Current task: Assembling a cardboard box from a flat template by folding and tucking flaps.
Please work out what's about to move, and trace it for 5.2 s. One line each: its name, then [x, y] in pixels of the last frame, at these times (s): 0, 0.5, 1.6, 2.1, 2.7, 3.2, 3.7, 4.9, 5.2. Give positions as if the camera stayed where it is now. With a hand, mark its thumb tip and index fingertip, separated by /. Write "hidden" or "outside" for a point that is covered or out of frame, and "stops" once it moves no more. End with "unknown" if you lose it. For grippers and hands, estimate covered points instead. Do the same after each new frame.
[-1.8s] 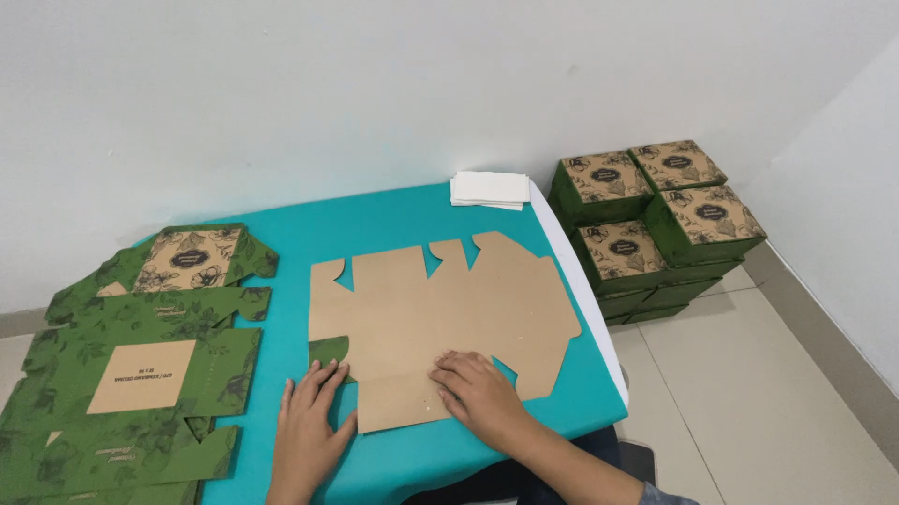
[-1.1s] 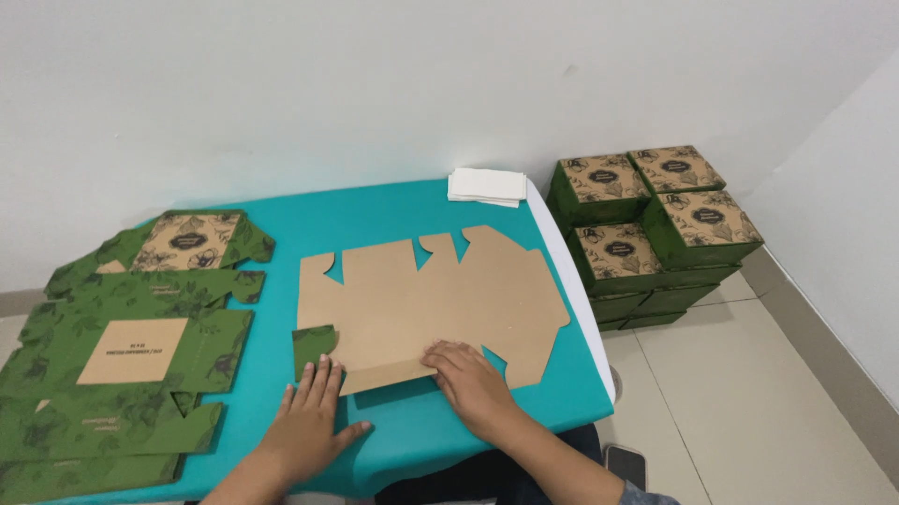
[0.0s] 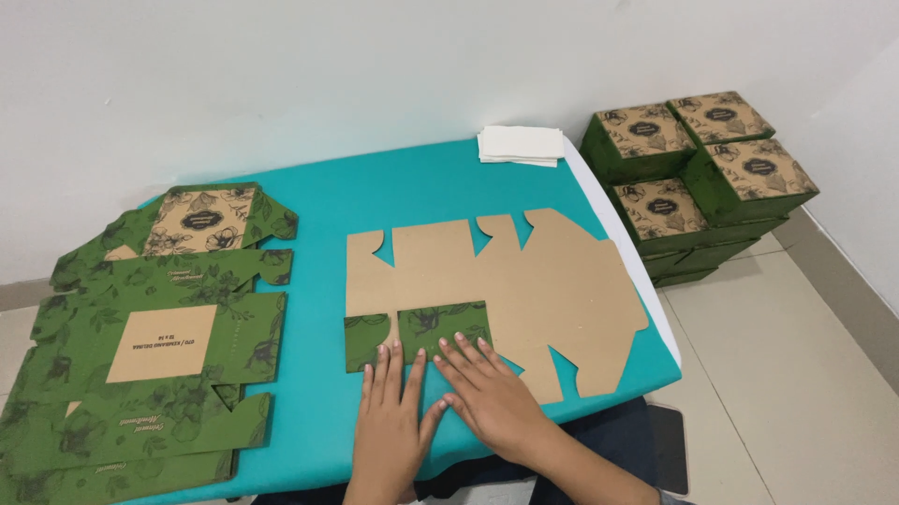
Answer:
green and brown cardboard box template: [480, 293] [475, 284] [444, 288] [439, 284] [436, 277] [438, 275] [433, 275] [444, 272] [445, 272]
left hand: [446, 401]/[419, 353] [450, 405]/[415, 357] [436, 411]/[387, 361] [488, 396]/[459, 337] [487, 389]/[460, 333] [487, 400]/[462, 333] [474, 368]/[452, 331] [556, 361]/[519, 318] [551, 370]/[518, 321]
right hand: [443, 398]/[438, 356] [447, 380]/[435, 347] [492, 403]/[500, 327] [535, 369]/[523, 350] [494, 350]/[499, 309] [467, 363]/[468, 321] [500, 354]/[491, 318] [564, 302]/[578, 284] [528, 338]/[520, 300]

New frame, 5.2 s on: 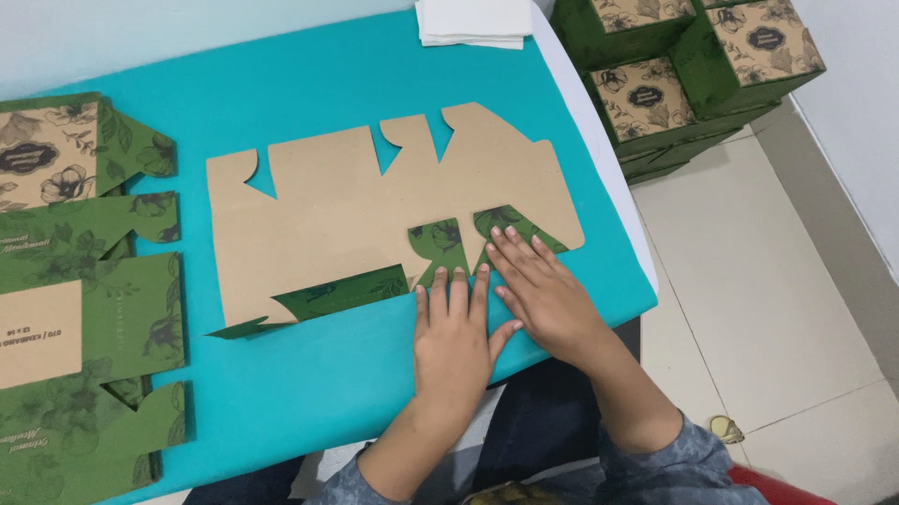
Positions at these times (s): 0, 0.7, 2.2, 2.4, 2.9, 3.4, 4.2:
green and brown cardboard box template: [391, 217] [384, 190] [355, 205] [354, 207] [373, 246] [422, 248] [409, 233]
left hand: [523, 321]/[484, 268] [413, 318]/[361, 285] [345, 366]/[342, 328] [343, 372]/[339, 336] [416, 435]/[410, 397] [317, 403]/[290, 353] [289, 378]/[268, 315]
right hand: [497, 289]/[485, 245] [466, 382]/[441, 364] [428, 375]/[414, 332] [435, 377]/[419, 335] [441, 348]/[424, 314] [428, 404]/[412, 337] [394, 359]/[364, 328]

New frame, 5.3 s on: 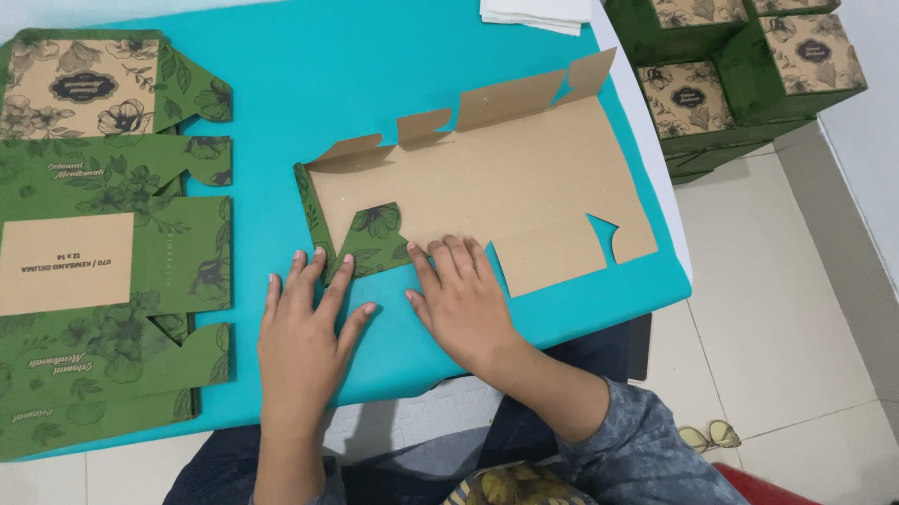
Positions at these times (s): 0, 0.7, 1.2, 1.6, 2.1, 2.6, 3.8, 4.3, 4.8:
green and brown cardboard box template: [478, 185] [484, 183] [487, 181] [488, 182] [489, 180] [488, 193] [481, 191] [482, 188] [458, 187]
left hand: [376, 307]/[347, 259] [382, 306]/[350, 257] [383, 301]/[347, 256] [401, 307]/[365, 264] [459, 316]/[435, 267] [459, 316]/[425, 259] [484, 324]/[436, 262] [476, 318]/[432, 255] [458, 286]/[444, 254]
right hand: [410, 288]/[417, 242] [428, 311]/[420, 268] [432, 291]/[432, 249] [524, 268]/[511, 231] [520, 275]/[506, 234] [497, 287]/[476, 263] [456, 287]/[439, 251] [511, 260]/[499, 228] [519, 254]/[506, 222]

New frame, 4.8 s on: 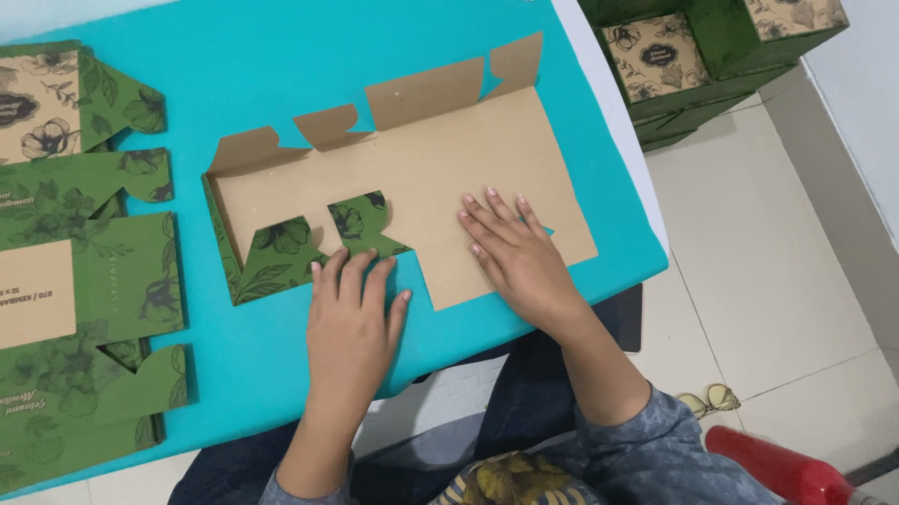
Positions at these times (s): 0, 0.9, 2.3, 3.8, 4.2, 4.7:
green and brown cardboard box template: [398, 182] [394, 180] [382, 189] [373, 185] [363, 188] [363, 185]
left hand: [408, 290]/[390, 256] [456, 291]/[419, 242] [464, 281]/[409, 242] [557, 284]/[511, 216] [570, 290]/[512, 217] [565, 313]/[509, 218]
right hand: [472, 247]/[456, 214] [532, 220]/[535, 172] [517, 240]/[509, 203] [564, 198]/[572, 209] [547, 195]/[571, 176] [538, 235]/[540, 193]

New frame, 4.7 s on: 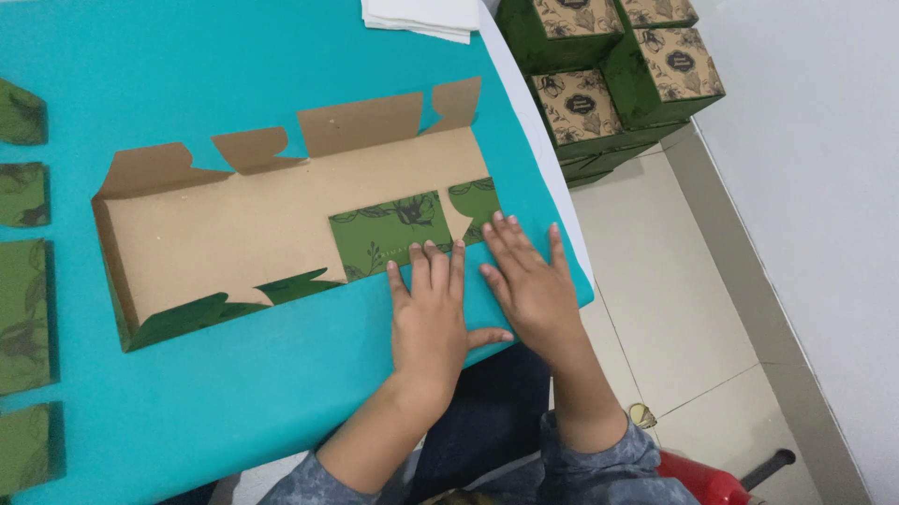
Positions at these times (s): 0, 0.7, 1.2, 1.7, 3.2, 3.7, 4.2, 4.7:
green and brown cardboard box template: [303, 213] [311, 214] [297, 218] [301, 218] [295, 216] [292, 215] [291, 218] [273, 225]
left hand: [511, 342]/[455, 248] [405, 244]/[401, 241] [404, 244]/[402, 246] [405, 246]/[404, 252] [404, 251]/[410, 246] [415, 262]/[413, 238] [281, 344]/[235, 307] [313, 299]/[311, 302]
right hand: [484, 266]/[484, 224] [515, 249]/[505, 238] [482, 240]/[466, 228] [474, 237]/[463, 223] [454, 241]/[433, 227] [449, 247]/[422, 229] [453, 255]/[422, 235] [446, 247]/[406, 238]

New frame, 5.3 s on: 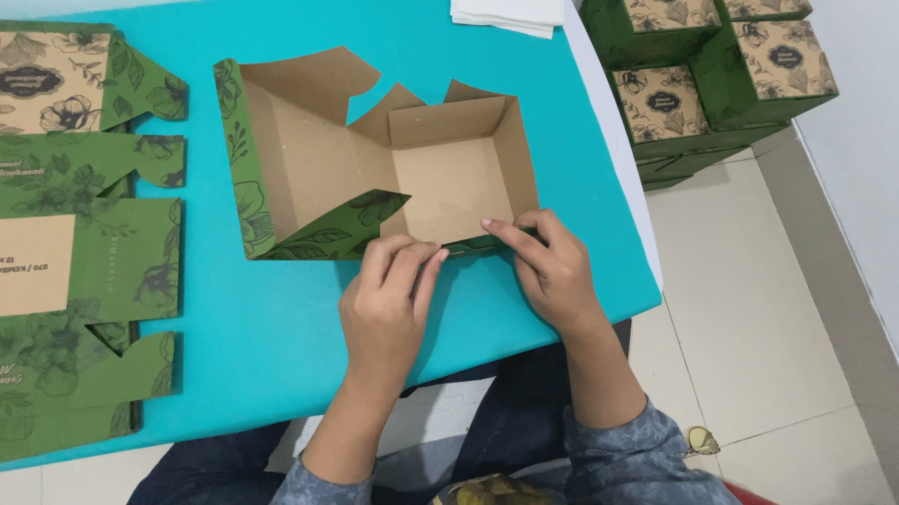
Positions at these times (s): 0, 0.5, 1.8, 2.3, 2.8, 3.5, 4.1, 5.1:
green and brown cardboard box template: [386, 166] [400, 161] [438, 169] [368, 181] [341, 152] [364, 129] [365, 128] [361, 136]
left hand: [440, 248]/[433, 250] [448, 245]/[444, 247] [381, 249]/[390, 242] [401, 294]/[405, 262] [363, 241]/[374, 217] [378, 219]/[371, 201] [380, 219]/[378, 203] [362, 199]/[353, 199]
right hand: [520, 233]/[484, 222] [520, 232]/[484, 224] [505, 231]/[495, 197] [431, 264]/[420, 246] [463, 211]/[444, 208] [431, 174]/[425, 161] [425, 179]/[407, 156] [414, 199]/[391, 185]

